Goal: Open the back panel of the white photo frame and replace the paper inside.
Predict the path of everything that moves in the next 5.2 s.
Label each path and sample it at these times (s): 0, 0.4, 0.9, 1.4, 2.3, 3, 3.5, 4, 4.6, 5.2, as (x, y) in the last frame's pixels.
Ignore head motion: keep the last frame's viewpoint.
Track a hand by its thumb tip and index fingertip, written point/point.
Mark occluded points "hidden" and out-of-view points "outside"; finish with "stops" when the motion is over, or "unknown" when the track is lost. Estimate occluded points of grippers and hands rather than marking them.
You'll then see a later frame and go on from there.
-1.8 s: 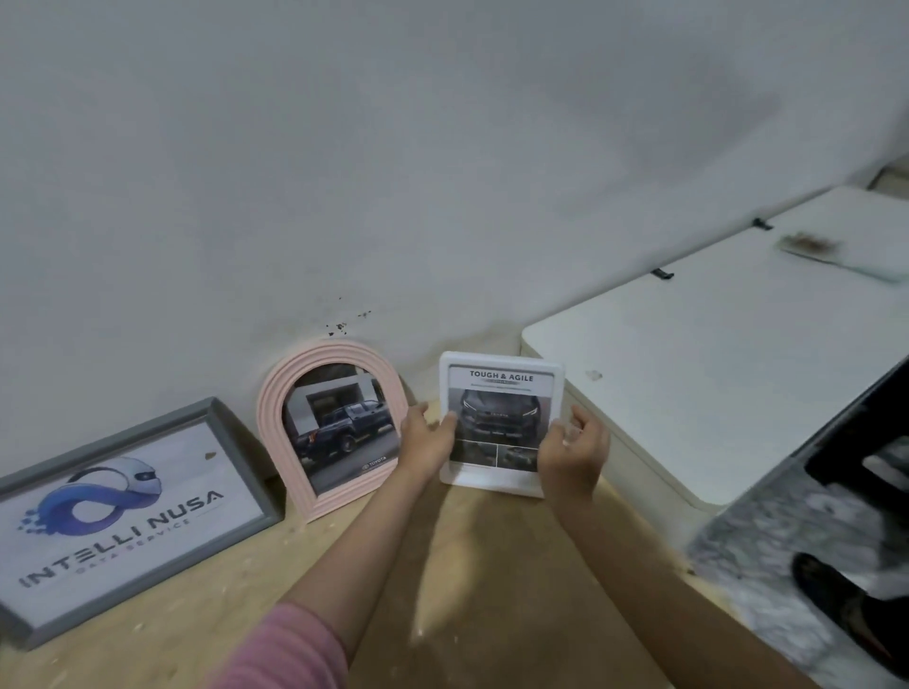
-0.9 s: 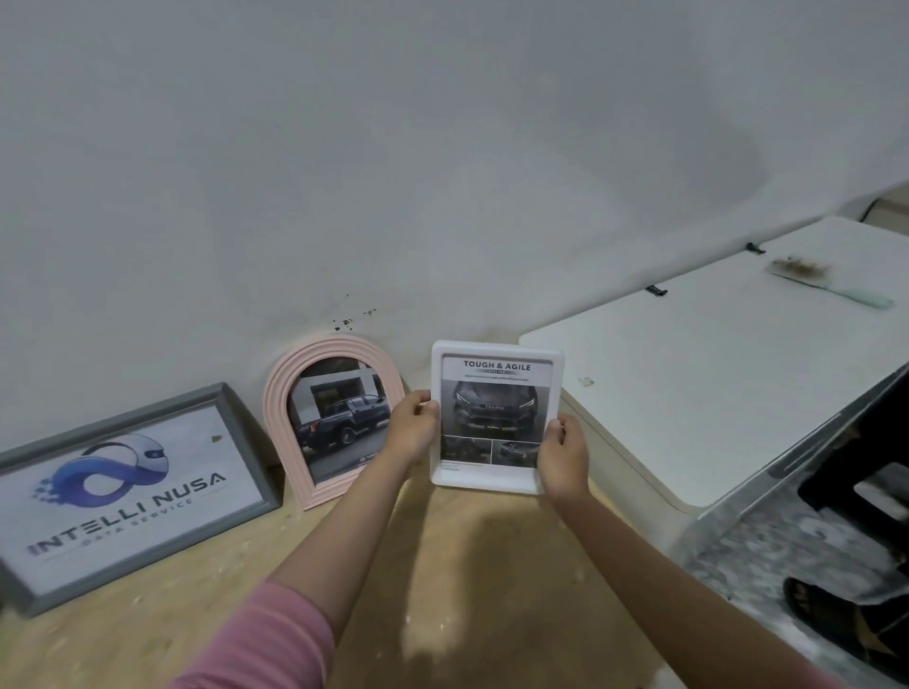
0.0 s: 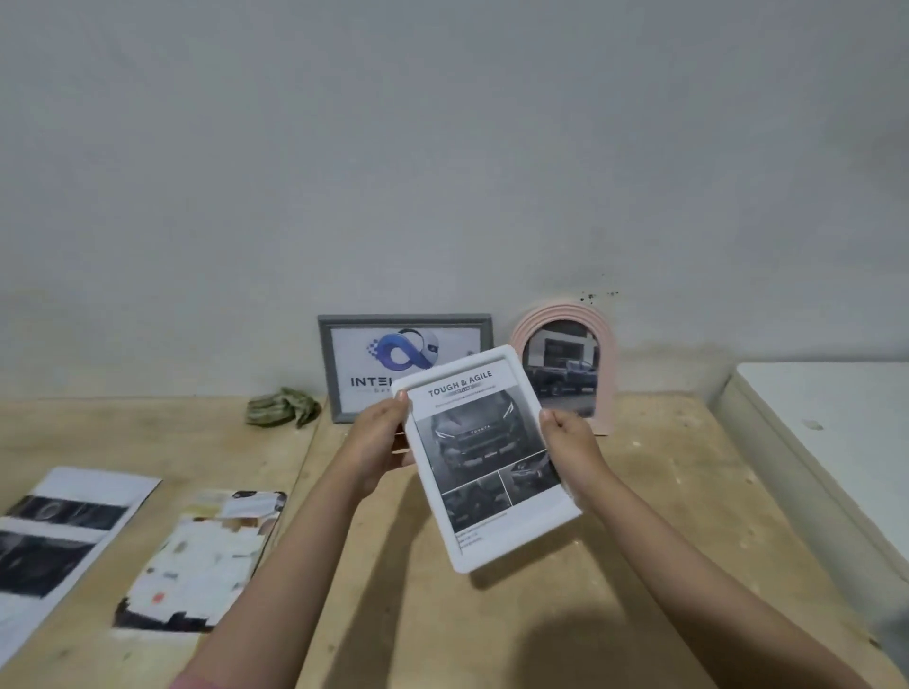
white photo frame: (486, 457) (390, 493) (430, 511) (499, 552) (524, 572) (519, 568) (520, 567) (521, 564) stops
brown back panel with stand: hidden hidden (431, 503) (499, 547) (523, 570) (518, 566) (519, 565) (521, 563) (519, 555) (520, 555)
"Tough & Agile" car print: (484, 456) (395, 489) hidden hidden hidden hidden hidden hidden hidden hidden
left hand: (408, 393)/(428, 409) (294, 452)/(327, 465) (353, 513)/(356, 513) (415, 556)/(431, 562) (463, 570)/(456, 552) (463, 517)/(449, 520) (466, 509)/(448, 515) (451, 504)/(451, 506) (460, 501)/(456, 501) (446, 544)/(444, 558)
right hand: (544, 411)/(527, 426) (451, 455)/(457, 490) (459, 560)/(461, 528) (598, 574)/(577, 581) (604, 578)/(592, 589) (592, 597)/(592, 565) (583, 639)/(591, 546) (578, 641)/(593, 543) (579, 635)/(592, 546) (582, 618)/(596, 593)

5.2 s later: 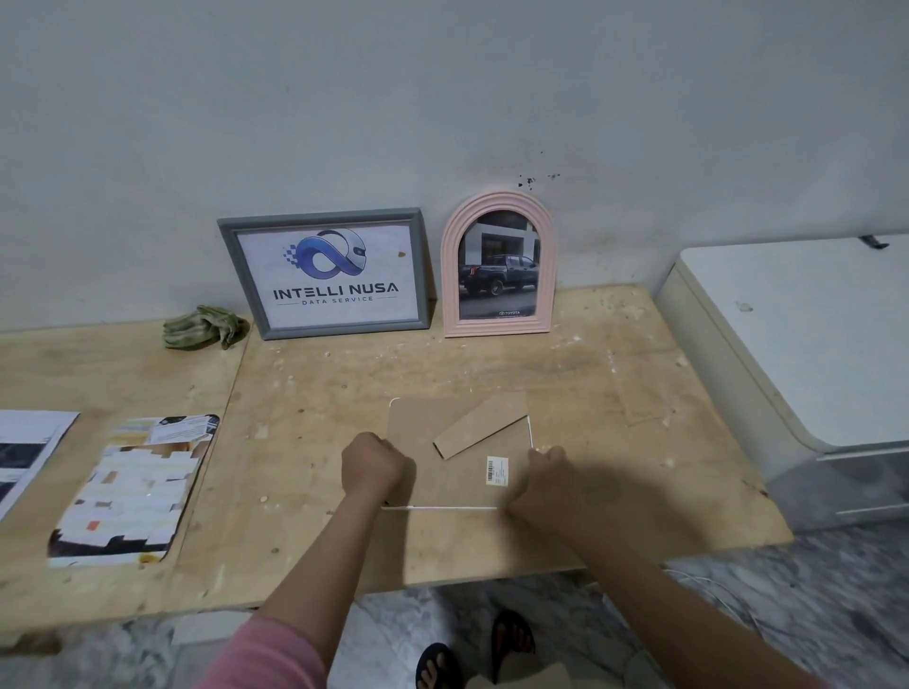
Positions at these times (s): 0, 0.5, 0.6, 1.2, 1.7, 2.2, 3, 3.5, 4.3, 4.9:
brown back panel with stand: (457, 450) (453, 449) (453, 449) (460, 448) (496, 430) (621, 448) (639, 452) (653, 457) stops
"Tough & Agile" car print: hidden hidden hidden hidden (453, 460) (453, 460) (453, 460) (453, 460) (458, 450) (462, 418)
left hand: (387, 446)/(386, 458) (413, 411)/(397, 405) (413, 407)/(398, 405) (395, 396)/(396, 393) (422, 415)/(416, 400) (593, 452)/(572, 448) (608, 470)/(580, 443) (431, 443)/(409, 420) (418, 432)/(398, 398) (412, 403)/(394, 412)
right hand: (514, 499)/(530, 477) (503, 483)/(525, 460) (502, 480)/(525, 458) (524, 445)/(530, 446) (571, 423)/(575, 409) (684, 445)/(698, 428) (661, 468)/(653, 436) (505, 432)/(511, 389) (496, 420)/(499, 399) (513, 383)/(514, 384)

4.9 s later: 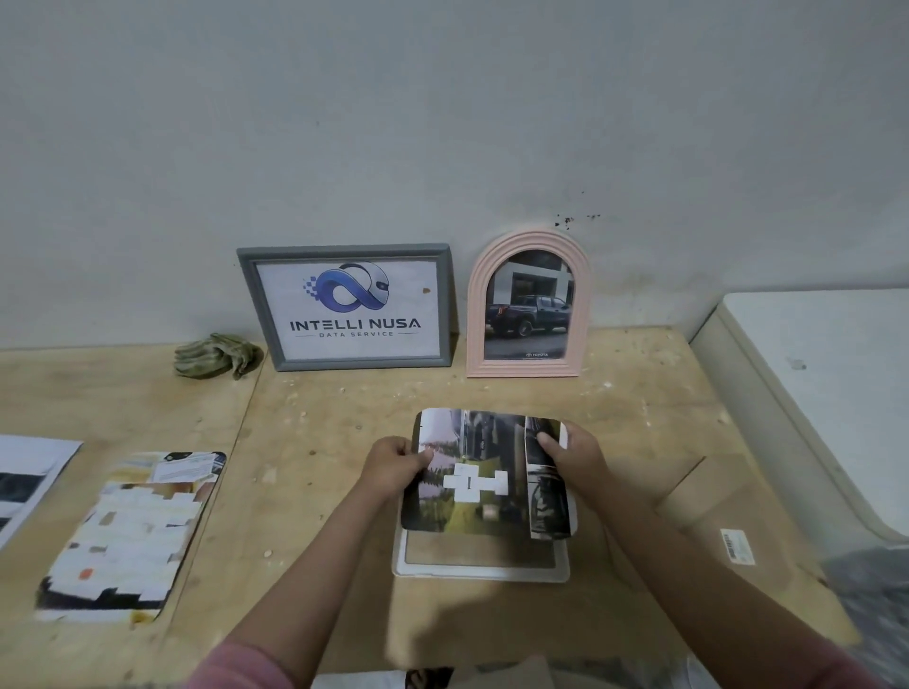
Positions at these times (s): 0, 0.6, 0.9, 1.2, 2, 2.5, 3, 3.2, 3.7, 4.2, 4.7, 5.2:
"Tough & Agile" car print: (486, 475) (449, 466) (299, 487) (129, 526) (9, 528) (0, 520) outside stops
car interior print with white-patched back: (131, 534) (131, 534) (131, 534) (131, 534) (131, 534) (131, 534) (116, 538) (112, 537) (77, 522) (293, 531) (474, 516) (478, 514)
left hand: (431, 453)/(412, 464) (377, 486)/(381, 485) (207, 537)/(184, 555) outside outside outside (81, 589)/(35, 591) (72, 603)/(35, 604) (42, 565)/(15, 589) (214, 562)/(219, 563) (396, 517)/(406, 511) (417, 529)/(412, 517)
right hand: (542, 437)/(542, 436) (505, 430)/(508, 438) (334, 429)/(337, 436) (133, 479)/(139, 453) (4, 462)/(1, 456) (27, 459)/(35, 443) (142, 492)/(163, 447) (142, 495)/(164, 448) (156, 435)/(160, 436) (387, 475)/(385, 461) (544, 522)/(547, 492) (525, 540)/(530, 506)

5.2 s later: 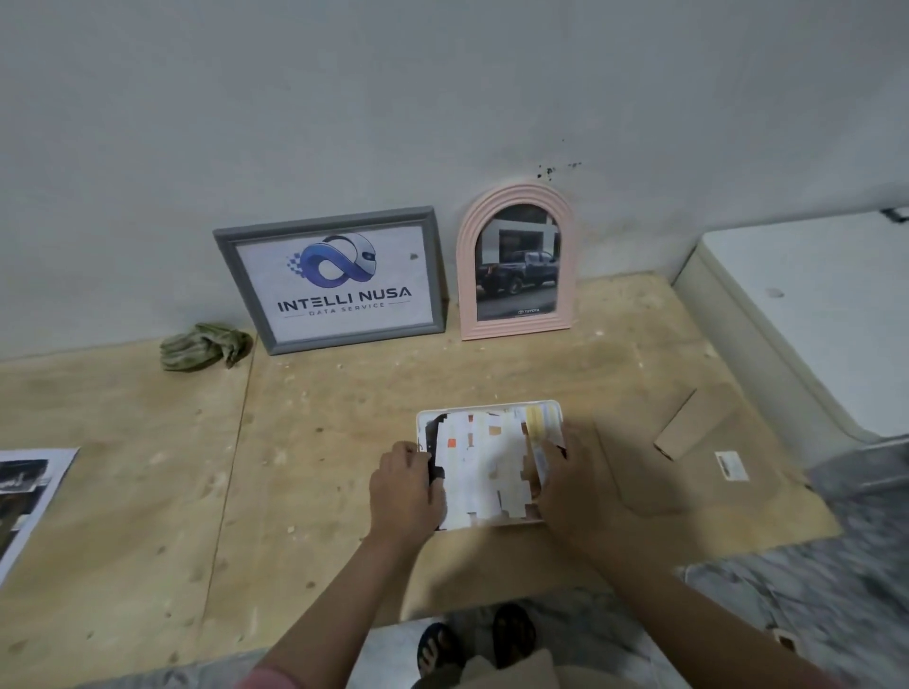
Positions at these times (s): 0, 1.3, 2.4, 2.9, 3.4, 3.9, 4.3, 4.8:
brown back panel with stand: (687, 452) (687, 452) (669, 454) (637, 447) (506, 460) (494, 467) (501, 467) (504, 468)
left hand: (434, 489)/(426, 478) (514, 485)/(470, 424) (641, 462)/(632, 462) (589, 453)/(572, 431) (446, 467)/(443, 458) (430, 482)/(424, 468) (442, 487)/(429, 482) (432, 506)/(427, 494)
right hand: (536, 487)/(537, 455) (539, 449)/(554, 432) (747, 447)/(757, 444) (716, 436)/(715, 431) (579, 450)/(582, 439) (555, 462)/(569, 456) (572, 473)/(580, 460) (570, 501)/(580, 487)

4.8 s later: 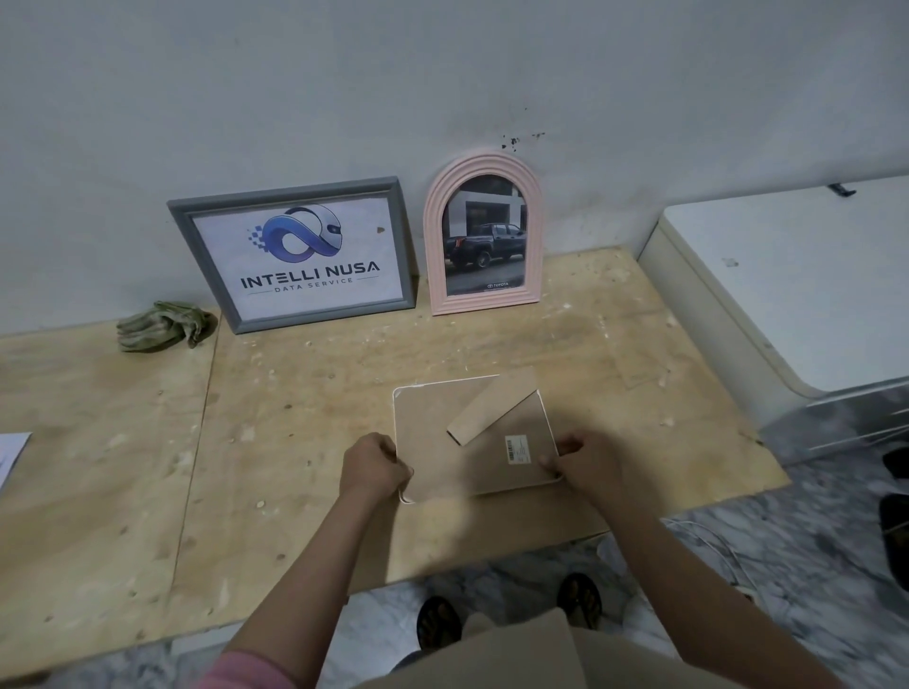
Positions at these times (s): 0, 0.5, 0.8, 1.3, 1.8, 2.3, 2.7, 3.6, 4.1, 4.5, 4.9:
left hand: (403, 474)/(398, 463) (416, 476)/(397, 458) (456, 478)/(411, 395) (457, 485)/(413, 397) (458, 480)/(412, 403) (447, 469)/(416, 422) (449, 470)/(418, 419) (465, 468)/(466, 404) (456, 474)/(437, 404) (446, 469)/(421, 420) (445, 463)/(399, 431)
right hand: (538, 464)/(548, 451) (540, 464)/(553, 454) (505, 441)/(524, 383) (493, 434)/(511, 392) (491, 430)/(512, 391) (497, 447)/(527, 407) (497, 445)/(524, 417) (493, 437)/(513, 396) (495, 439)/(512, 406) (502, 449)/(522, 404) (498, 449)/(540, 398)

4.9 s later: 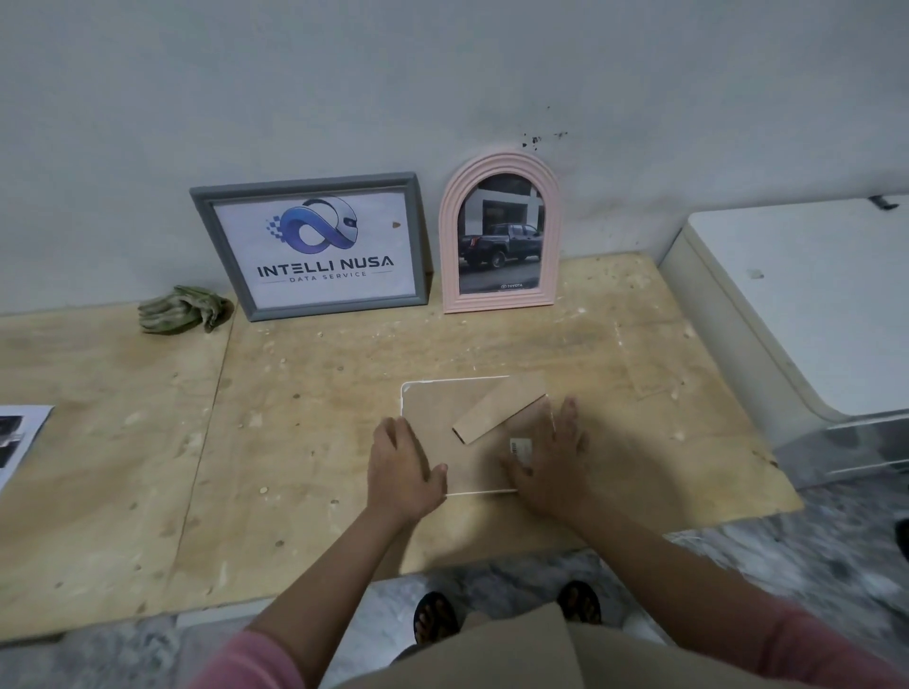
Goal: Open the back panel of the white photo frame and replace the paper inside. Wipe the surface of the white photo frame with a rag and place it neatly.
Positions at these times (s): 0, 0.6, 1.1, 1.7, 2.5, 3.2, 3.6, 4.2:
white photo frame: (477, 435) (483, 427) (480, 303) (464, 334) (432, 355) (130, 451) (5, 458) (18, 416)
brown back panel with stand: (477, 435) (483, 424) (473, 311) hidden hidden hidden hidden hidden
car interior print with white-patched back: hidden hidden hidden (463, 334) (432, 355) (123, 453) outside (8, 414)
green striped rag: (185, 310) (185, 310) (185, 310) (185, 310) (185, 310) (185, 310) (185, 310) (155, 313)
left hand: (446, 462)/(403, 427) (420, 411)/(405, 416) (386, 287)/(419, 329) (426, 342)/(438, 321) (378, 366)/(390, 359) (18, 495)/(50, 479) outside outside
right hand: (501, 452)/(547, 403) (542, 389)/(545, 408) (528, 314)/(519, 301) (478, 412)/(491, 346) (505, 323)/(484, 352) (207, 404)/(194, 428) (168, 361)/(171, 355) (180, 314)/(175, 309)

